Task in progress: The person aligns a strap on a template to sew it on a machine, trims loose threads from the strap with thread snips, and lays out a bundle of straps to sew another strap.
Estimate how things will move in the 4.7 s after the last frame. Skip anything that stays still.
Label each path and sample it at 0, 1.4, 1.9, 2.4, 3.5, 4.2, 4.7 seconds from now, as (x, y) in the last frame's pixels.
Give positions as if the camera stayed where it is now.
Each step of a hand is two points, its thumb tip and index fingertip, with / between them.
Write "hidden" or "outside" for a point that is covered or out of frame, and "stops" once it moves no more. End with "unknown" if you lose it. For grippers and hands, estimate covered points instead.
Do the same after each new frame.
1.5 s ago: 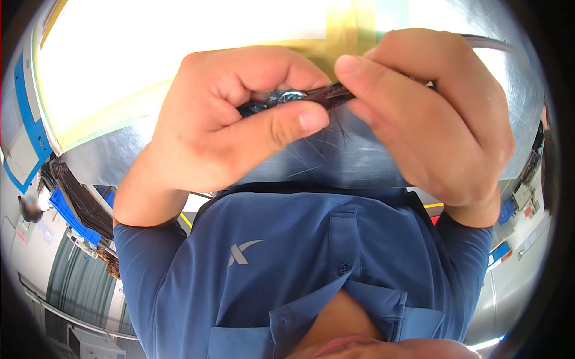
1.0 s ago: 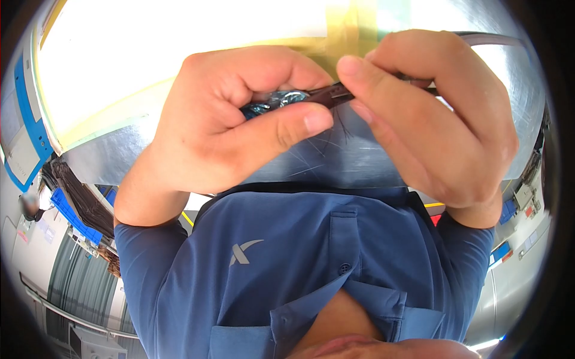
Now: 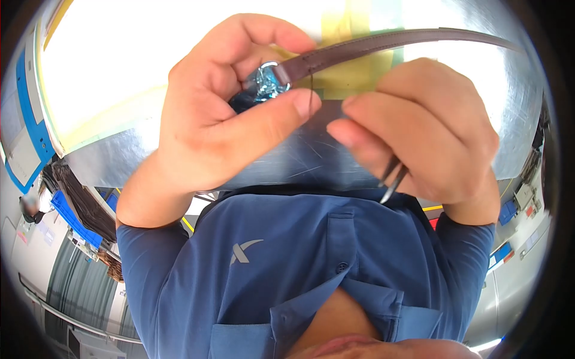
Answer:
dark brown strap with blue clasp: (386, 40) (344, 43) (381, 44) (394, 47) (498, 38) hidden hidden
black thread snips: (394, 172) (426, 80) (436, 78) (435, 92) hidden hidden hidden
left hand: (308, 97)/(313, 45) (296, 92)/(308, 118) (312, 126)/(318, 104) (323, 144)/(325, 116) (314, 172)/(318, 167) (315, 185)/(310, 182) (301, 189)/(305, 183)
right hand: (349, 122)/(362, 100) (377, 70)/(362, 46) (363, 70)/(351, 67) (371, 102)/(365, 91) unknown

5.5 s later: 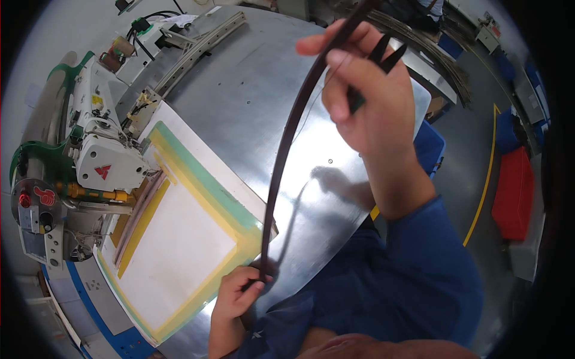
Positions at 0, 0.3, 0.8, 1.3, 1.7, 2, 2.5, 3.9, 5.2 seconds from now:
dark brown strap with blue clasp: (290, 130) (320, 129) (338, 150) (259, 190) (266, 217) (262, 210) (275, 197) (352, 140) (488, 132)
black thread snips: (373, 72) (399, 80) (355, 121) (324, 149) (279, 246) (279, 240) (297, 183) (460, 99) hidden
left hand: (261, 283)/(261, 279) (233, 273)/(226, 270) (227, 271)/(224, 275) (231, 265)/(228, 253) (266, 285)/(264, 277) (270, 288)/(265, 279) (280, 295)/(277, 287) (275, 307)/(274, 303) (240, 304)/(247, 290)
right hand: (337, 56)/(316, 24) (421, 37)/(399, 17) (451, 52)/(403, 14) (309, 159)/(308, 164) (261, 261)/(255, 257) (260, 254)/(251, 248) (269, 192)/(259, 185) (428, 77)/(410, 48) (514, 125)/(512, 120)

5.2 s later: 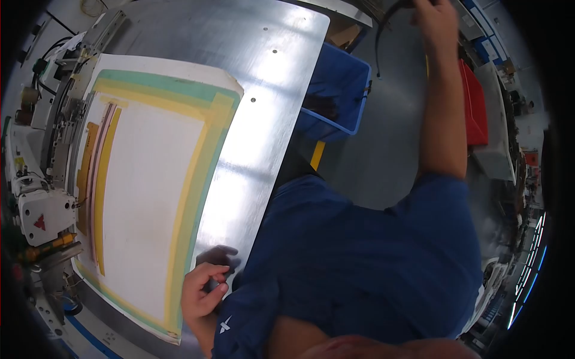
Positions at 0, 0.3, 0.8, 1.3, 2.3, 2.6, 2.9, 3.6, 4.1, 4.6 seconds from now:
dark brown strap with blue clasp: (392, 11) (372, 53) hidden hidden hidden hidden hidden hidden hidden hidden
left hand: (227, 289)/(226, 270) (209, 300)/(209, 285) (176, 311)/(172, 300) outside (198, 344)/outside (200, 346)/outside (196, 345)/(198, 352) (194, 344)/outside (227, 345)/(242, 357) (223, 356)/(224, 355)
right hand: outside (411, 42)/(411, 42) (398, 99)/(404, 98) (203, 106)/(207, 102) (137, 188)/(140, 182) (138, 184)/(142, 177) (138, 185)/(143, 178) (135, 196)/(139, 189) stops

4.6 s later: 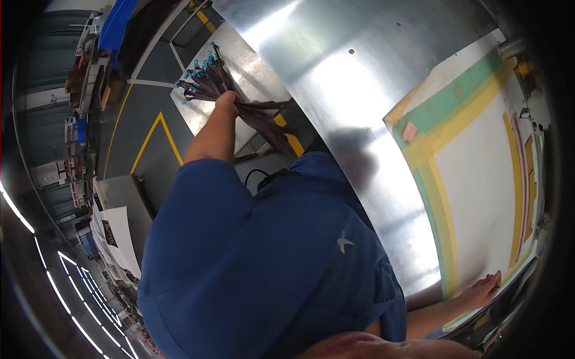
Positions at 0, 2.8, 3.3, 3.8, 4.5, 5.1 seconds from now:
bundle of brown straps with blue clasps: (232, 101) hidden hidden (498, 50) (483, 165) (486, 216)

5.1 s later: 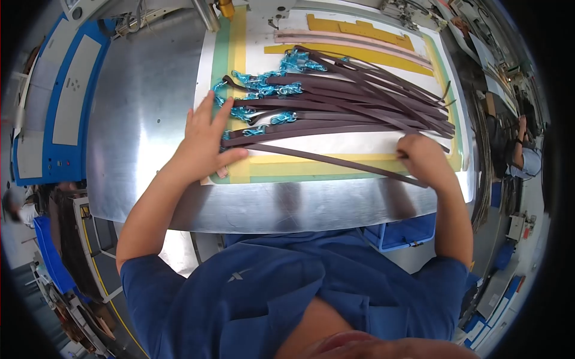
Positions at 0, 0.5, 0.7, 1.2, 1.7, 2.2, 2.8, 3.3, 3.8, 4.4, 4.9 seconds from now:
bundle of brown straps with blue clasps: (337, 103) (337, 103) (337, 103) (321, 113) (316, 122) stops
dark brown strap with blue clasp: (368, 79) (368, 86) (355, 42) (337, 40) (329, 42) (327, 37) (329, 38) (332, 36) (332, 36) (338, 41) (349, 47)
left hand: (240, 153)/(228, 101) (307, 59)/(301, 42) (298, 28)/(294, 27) (279, 39)/(289, 38) (269, 47)/(275, 38) (267, 45)/(262, 32) (267, 41)/(280, 34) (260, 42)/(279, 35) (263, 43)/(282, 34) (253, 41)/(276, 32) (253, 44)/(276, 34)
right hand: (397, 164)/(399, 159) (408, 145)/(412, 142) (406, 113)/(414, 107) (330, 86)/(325, 67) (305, 41)/(299, 34) (308, 41)/(300, 34) (310, 40)/(292, 34) (302, 36)/(292, 31) (313, 34)/(322, 22) (394, 50)/(408, 40) (431, 67)/(446, 62)

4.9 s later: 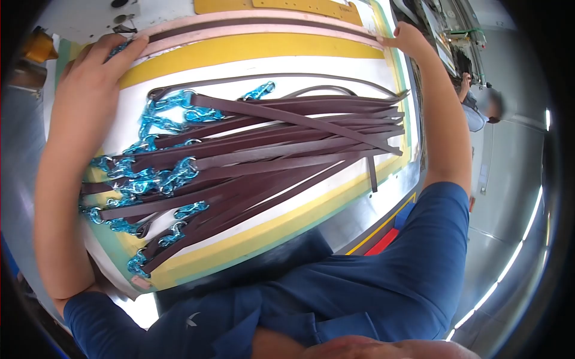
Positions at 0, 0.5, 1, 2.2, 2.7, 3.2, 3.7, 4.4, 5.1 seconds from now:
black thread snips: hidden hidden (193, 42) (190, 41) (192, 41) (192, 40) (194, 40) (261, 37) (249, 35)
dark brown strap with blue clasp: (261, 21) (229, 18) (253, 19) (236, 23) (218, 23) (212, 23) (221, 23) (246, 21) (269, 23)
left hand: (99, 75)/(135, 39) (101, 80)/(124, 46) (137, 81)/(129, 42) (135, 83)/(126, 46) (124, 80)/(114, 54) (130, 80)/(117, 55) (135, 80)/(128, 48) (137, 83)/(130, 56) (128, 80)/(142, 54)
right hand: (378, 41)/(397, 37) (255, 11)/outside (186, 44)/(170, 34) (188, 42)/(173, 33) (192, 46)/(169, 37) (184, 42)/(171, 35) (184, 40)/(172, 36) (266, 32)/(235, 24) (262, 33)/(232, 26)

